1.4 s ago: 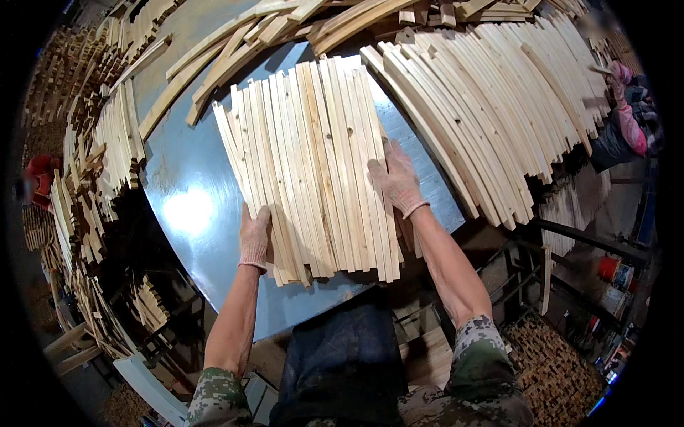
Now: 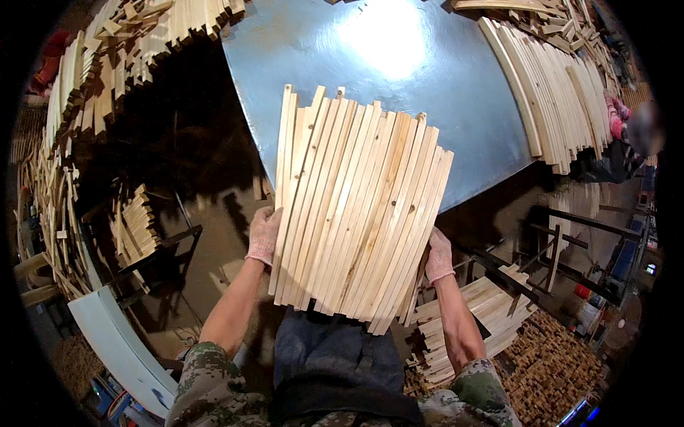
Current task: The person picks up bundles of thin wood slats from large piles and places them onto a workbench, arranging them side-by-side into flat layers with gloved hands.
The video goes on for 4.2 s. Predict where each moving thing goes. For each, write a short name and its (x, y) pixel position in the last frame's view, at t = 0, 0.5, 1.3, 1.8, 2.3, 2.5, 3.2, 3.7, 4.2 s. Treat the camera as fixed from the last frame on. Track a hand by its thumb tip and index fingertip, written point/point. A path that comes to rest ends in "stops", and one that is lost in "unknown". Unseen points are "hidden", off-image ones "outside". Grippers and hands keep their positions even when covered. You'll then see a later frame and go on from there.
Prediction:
layer of pale knotty wood slats: (356, 211) (350, 219) (315, 222) (152, 311) (168, 377) (165, 380) (154, 379) (146, 388) (147, 390)
bundle of thin pale wood slats: (351, 213) (345, 221) (309, 226) (153, 319) (171, 382) (168, 384) (156, 380) (148, 392) (148, 392)
left hand: (280, 209)/(273, 207) (283, 234)/(288, 231) (245, 267)/(261, 263) (154, 363)/(169, 345) (176, 413)/(189, 399) (174, 412)/(192, 403) (174, 408)/(177, 407) (161, 410)/(170, 410) (158, 413)/(160, 406)
right hand: (431, 226)/(424, 222) (423, 229)/(410, 229) (412, 212)/(396, 206) (163, 236)/(168, 231) (131, 334)/(138, 325) (126, 343)/(136, 335) (117, 346)/(120, 333) (126, 368)/(126, 351) (125, 360)/(121, 348)

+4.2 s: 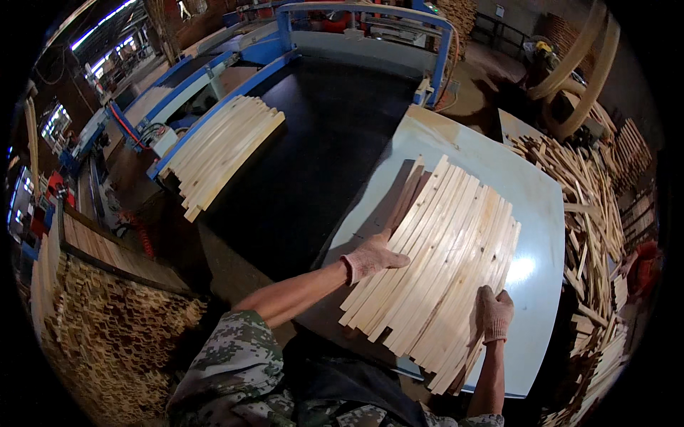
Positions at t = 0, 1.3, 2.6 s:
layer of pale knotty wood slats: (440, 267) (280, 182) (287, 190)
left hand: (409, 259)/(405, 236) (255, 186)/(252, 163) (254, 186)/(251, 165)
right hand: (486, 288)/(495, 305) (308, 193)/(330, 202) (372, 264)/(411, 267)

